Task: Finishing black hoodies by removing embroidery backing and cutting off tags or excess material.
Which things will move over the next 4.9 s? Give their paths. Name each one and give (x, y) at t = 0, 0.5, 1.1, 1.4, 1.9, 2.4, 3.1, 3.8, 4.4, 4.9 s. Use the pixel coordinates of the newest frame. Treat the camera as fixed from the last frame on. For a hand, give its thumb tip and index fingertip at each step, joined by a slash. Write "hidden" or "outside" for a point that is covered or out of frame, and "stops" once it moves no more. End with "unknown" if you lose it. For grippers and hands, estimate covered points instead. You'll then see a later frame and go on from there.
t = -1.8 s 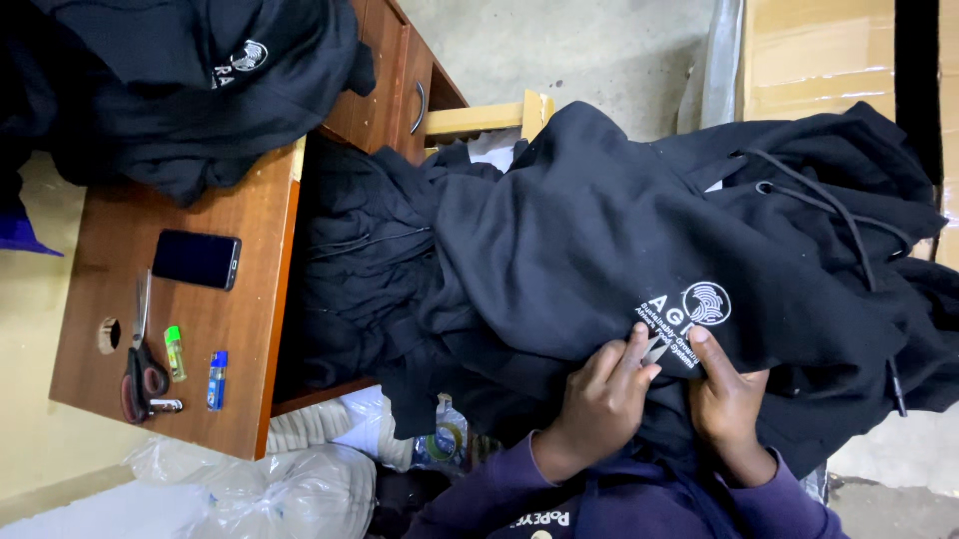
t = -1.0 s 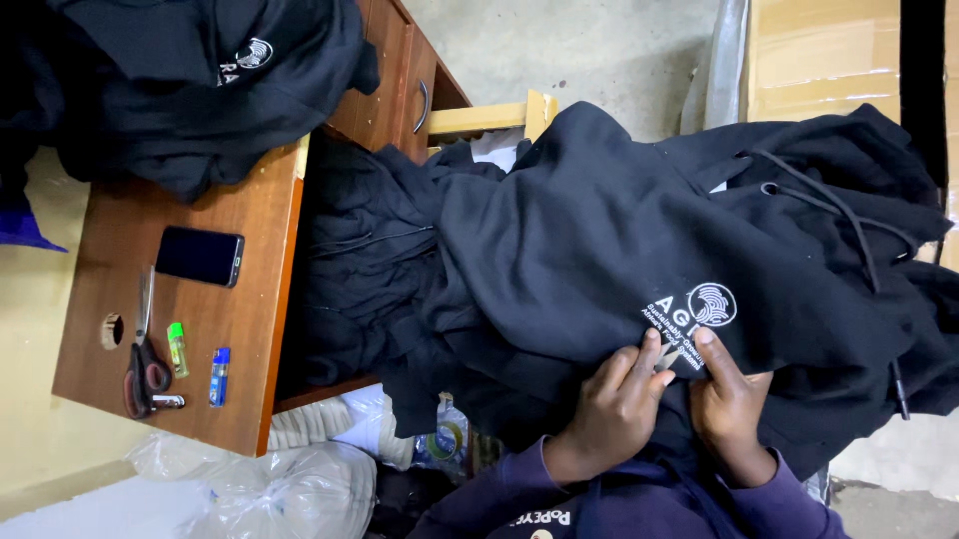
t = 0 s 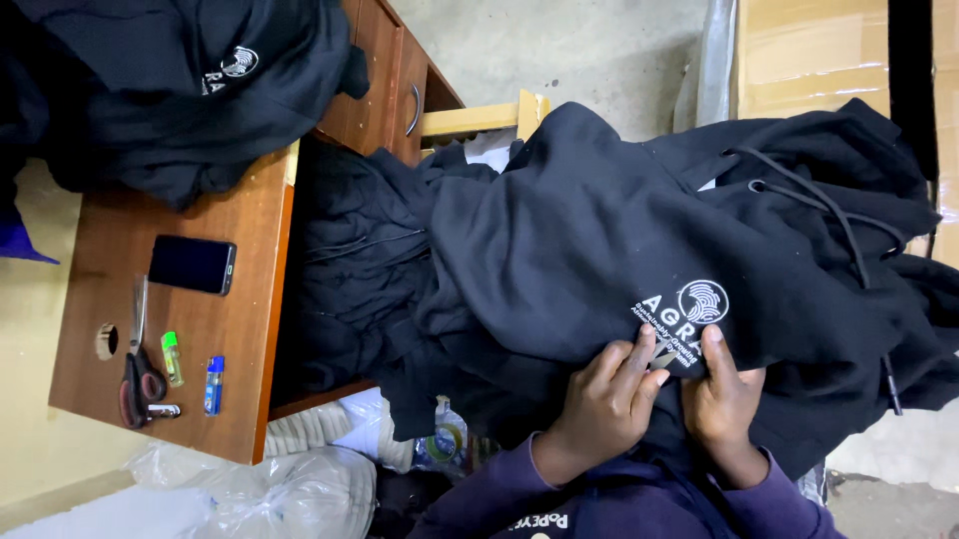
pink thread snips: (656, 355) (663, 354) (654, 350) (655, 345) (622, 333) (620, 325) (670, 354) (664, 350) stops
left hand: (664, 375)/(650, 329) (670, 370)/(655, 327) (660, 362)/(649, 325) (655, 360)/(649, 324) (651, 369)/(641, 316) (616, 327)/(623, 277) (681, 370)/(688, 356) (672, 369)/(682, 359) stops
right hand: (707, 334)/(732, 307) (702, 341)/(727, 313) (700, 339)/(726, 308) (707, 334)/(738, 299) (720, 334)/(737, 304) (722, 328)/(738, 296) (727, 332)/(755, 301) (719, 330)/(749, 298) (715, 328)/(749, 296) (703, 332)/(735, 301)

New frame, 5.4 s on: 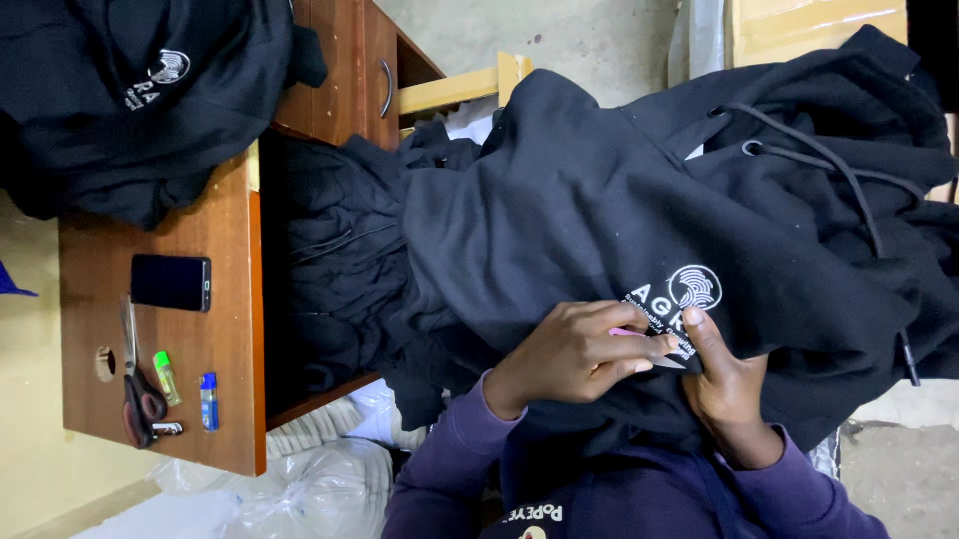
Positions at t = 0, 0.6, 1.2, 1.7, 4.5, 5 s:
pink thread snips: (641, 341) (640, 341) (639, 339) (642, 342) (492, 285) (199, 334)
left hand: (649, 366)/(663, 353) (647, 362)/(666, 349) (648, 356)/(664, 355) (648, 355)/(671, 352) (503, 300)/(513, 264) (218, 330)/(177, 331)

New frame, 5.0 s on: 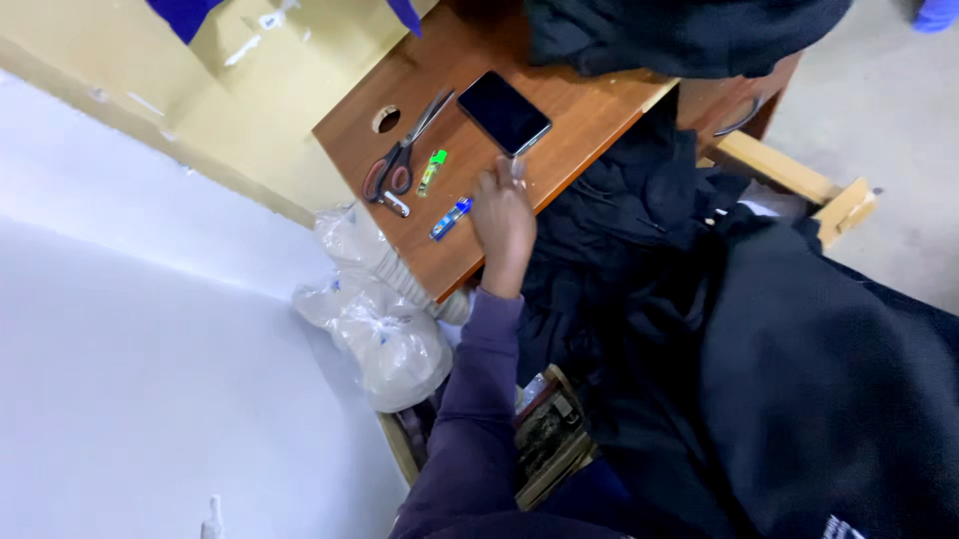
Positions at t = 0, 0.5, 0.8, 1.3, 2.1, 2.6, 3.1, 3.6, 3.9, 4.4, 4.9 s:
white embroidery backing sheet: hidden hidden hidden (936, 504) outside outside outside outside outside outside (941, 512)
left hand: (523, 183)/(501, 157) (844, 492)/(884, 468) outside/(914, 535) (883, 516)/(952, 439) (823, 516)/(816, 509) outside (949, 414)/outside (833, 452)/(870, 451) (878, 471)/(910, 461) (907, 471)/(881, 479) (774, 378)/(824, 418)

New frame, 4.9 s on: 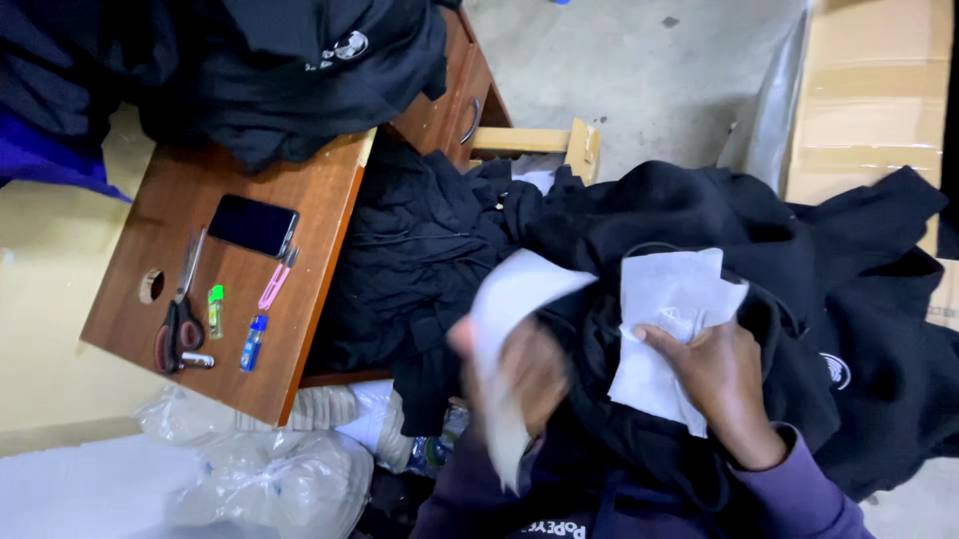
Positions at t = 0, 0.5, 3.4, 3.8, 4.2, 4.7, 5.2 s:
black hoodie with white embroidered logo: (689, 307) (692, 305) (686, 242) (692, 251) (684, 235) (716, 279) (702, 277)
white embroidery backing sheet: (674, 332) (684, 318) (663, 287) (663, 301) (664, 274) (650, 281) (650, 349)
torn piece of white backing: (509, 337) hidden (658, 128) (628, 170) (628, 170) (628, 170) hidden
left hand: (504, 318)/(548, 324) (658, 319)/(644, 280) (682, 156)/(685, 161) (607, 194)/(606, 182) (627, 136)/(637, 154) (625, 252)/(636, 244) (616, 356)/(630, 347)
right hand: (638, 334)/(700, 352) (730, 327)/(723, 323) (693, 301)/(685, 289) (701, 319)/(691, 306) (736, 252)/(704, 259) (646, 393)/(711, 329) (761, 382)/(748, 349)

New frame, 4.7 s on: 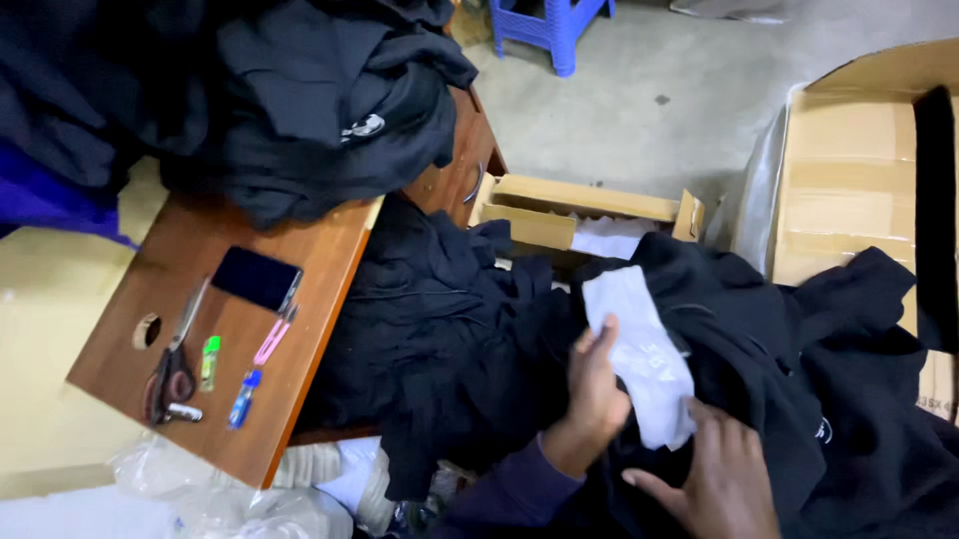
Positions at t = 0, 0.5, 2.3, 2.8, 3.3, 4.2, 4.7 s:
black hoodie with white embroidered logo: (704, 359) (691, 361) hidden hidden (680, 386) (686, 389) (686, 381)
large scissors with black and red handles: (174, 355) (174, 355) (174, 355) (170, 340) (534, 483) (586, 506) (609, 478)
white embroidery backing sheet: (641, 356) (641, 429) hidden hidden (712, 456) (706, 485) (686, 490)
left hand: (617, 327)/(628, 318) (608, 439)/(623, 428) (231, 407)/(213, 393) (160, 360)/(146, 372) outside/(473, 489) outside/(541, 535) (564, 524)/(546, 510)
right hand: (638, 469)/(700, 408) (750, 468)/(736, 433) unknown

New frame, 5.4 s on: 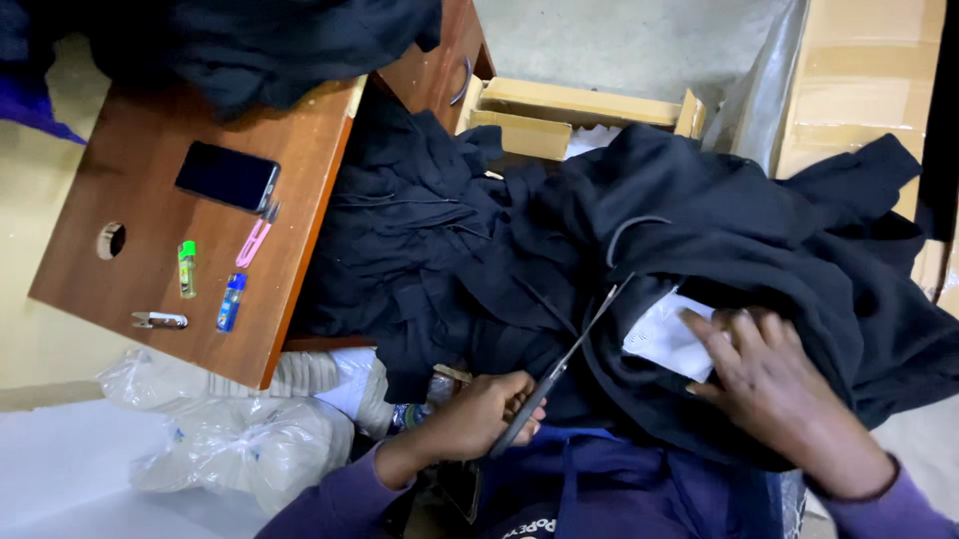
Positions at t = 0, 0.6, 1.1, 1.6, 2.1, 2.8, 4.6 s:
black hoodie with white embroidered logo: (697, 277) (668, 290) (718, 223) (701, 249) (702, 254) (698, 247) (361, 346)
large scissors with black and red handles: (557, 370) (620, 295) (680, 167) (628, 212) (443, 190) (673, 320) outside
white embroidery backing sheet: (671, 335) (693, 221) (769, 306) (776, 232) (833, 243) (753, 255) hidden
left hand: (541, 437)/(539, 413) (687, 343)/(637, 314) (628, 221)/(658, 192) (635, 273)/(634, 214) (540, 246)/(537, 249) (648, 387)/(623, 374) outside
right hand: (703, 381)/(700, 326) (714, 185)/(732, 222) (815, 265)/(792, 265) (707, 276)/(782, 259) (806, 280)/(795, 230) (756, 255)/(716, 249) unknown

